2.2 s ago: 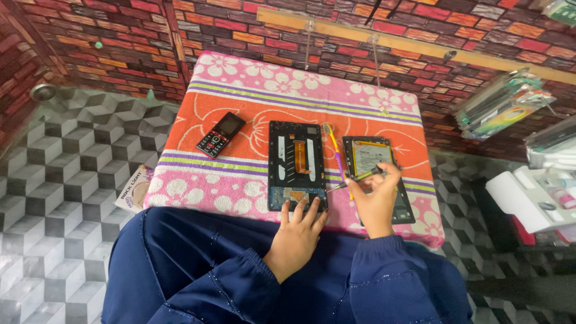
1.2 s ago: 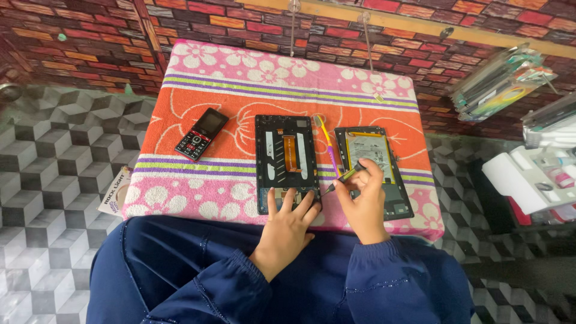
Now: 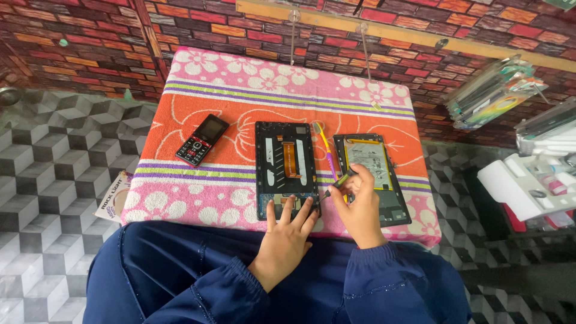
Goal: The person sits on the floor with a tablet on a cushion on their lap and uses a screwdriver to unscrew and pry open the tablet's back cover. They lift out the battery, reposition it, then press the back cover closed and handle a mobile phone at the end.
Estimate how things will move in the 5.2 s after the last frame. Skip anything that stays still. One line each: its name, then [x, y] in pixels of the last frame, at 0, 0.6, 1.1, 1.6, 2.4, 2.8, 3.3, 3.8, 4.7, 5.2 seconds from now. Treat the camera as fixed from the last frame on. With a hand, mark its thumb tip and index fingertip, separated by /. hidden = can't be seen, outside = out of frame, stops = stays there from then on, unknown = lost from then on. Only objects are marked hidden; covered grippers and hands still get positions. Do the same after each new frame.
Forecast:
black and green precision screwdriver: [341, 181] [339, 180] [309, 208] [305, 258] [319, 262] [306, 246] [261, 237] [253, 237] [249, 236] [248, 236]
left hand: [310, 245]/[316, 210] [310, 244]/[316, 210] [304, 216]/[303, 204] [312, 264]/[312, 263] [320, 268]/[315, 262] [311, 252]/[309, 254] [274, 236]/[277, 225] [266, 236]/[271, 228] [261, 234]/[267, 226] [261, 233]/[268, 226]
right hand: [331, 187]/[354, 164] [329, 186]/[353, 165] [328, 212]/[339, 189] [384, 198]/[387, 189] [354, 192]/[356, 188] [315, 197]/[316, 191] [281, 191]/[276, 189] [274, 196]/[269, 191] [268, 199]/[268, 195] [261, 200]/[262, 197]

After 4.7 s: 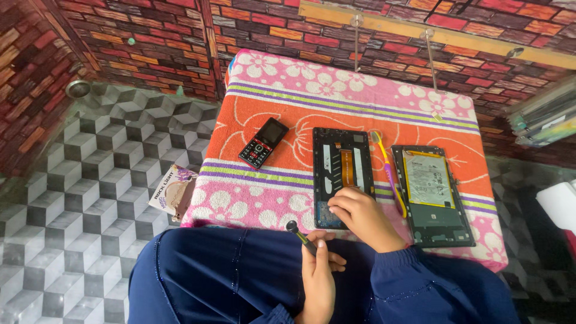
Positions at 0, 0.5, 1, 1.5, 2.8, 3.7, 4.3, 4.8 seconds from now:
black and green precision screwdriver: [307, 243] [306, 243] [305, 243] [305, 242] [287, 188] [308, 196] [318, 199] [322, 201]
left hand: [320, 242]/[325, 235] [320, 242]/[326, 235] [319, 242]/[325, 236] [320, 243]/[324, 234] [300, 196]/[304, 195] [323, 205]/[328, 206] [336, 209]/[339, 210] [334, 208]/[334, 214]
right hand: [331, 209]/[332, 204] [326, 209]/[326, 206] [335, 204]/[336, 200] [329, 206]/[329, 205] [332, 206]/[331, 199] [337, 212]/[337, 210] [347, 216]/[351, 211] [345, 214]/[346, 209]

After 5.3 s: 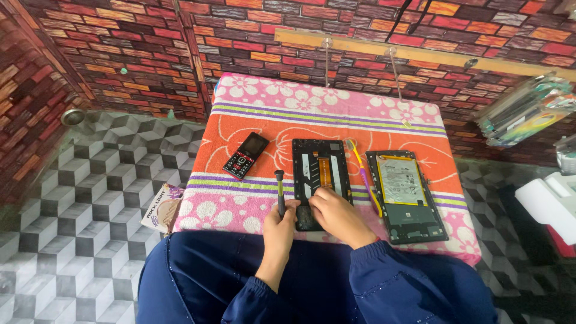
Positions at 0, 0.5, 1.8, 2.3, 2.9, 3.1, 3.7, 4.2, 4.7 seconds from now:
right hand: [311, 209]/[312, 206] [309, 211]/[311, 205] [312, 207]/[313, 207] [311, 209]/[312, 205] [313, 206]/[315, 205] [314, 207]/[315, 207] [309, 220]/[307, 214] [305, 225]/[307, 223] [314, 205]/[313, 204]

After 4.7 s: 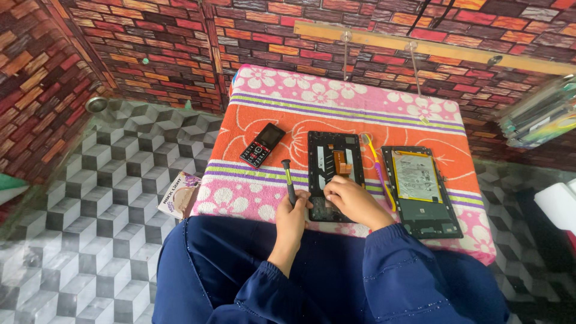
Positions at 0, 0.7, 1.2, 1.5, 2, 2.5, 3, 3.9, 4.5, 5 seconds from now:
black and green precision screwdriver: [290, 184] [292, 184] [291, 185] [291, 186] [308, 188] [304, 186] [306, 186] [299, 183] stops
left hand: [303, 195]/[308, 194] [303, 195]/[308, 196] [303, 196]/[308, 195] [303, 195]/[308, 196] [318, 199]/[320, 201] [313, 197]/[316, 199] [314, 196]/[319, 198] [308, 196]/[313, 197] stops

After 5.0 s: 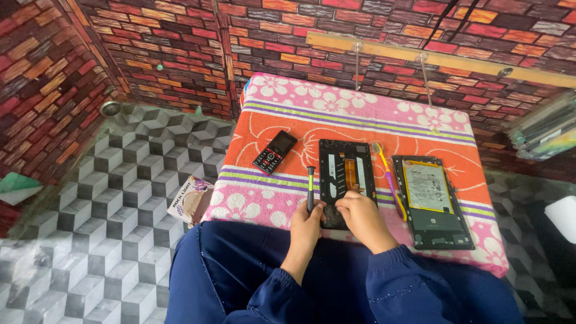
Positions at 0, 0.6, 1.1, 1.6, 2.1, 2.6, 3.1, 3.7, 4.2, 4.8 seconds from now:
black and green precision screwdriver: [311, 191] [310, 191] [369, 202] [369, 204] [361, 200] [360, 199] [359, 198] [358, 199] [350, 190] [351, 186]
left hand: [320, 204]/[324, 205] [319, 204]/[323, 205] [347, 222]/[343, 214] [337, 229]/[326, 200] [337, 229]/[330, 203] stops
right hand: [338, 208]/[337, 206] [339, 208]/[337, 204] [376, 201]/[372, 197] [370, 205]/[367, 199] [362, 202]/[362, 195] [362, 200]/[361, 193] [362, 200]/[361, 193] [353, 199]/[357, 196] [337, 195]/[365, 170] [345, 190]/[360, 167]

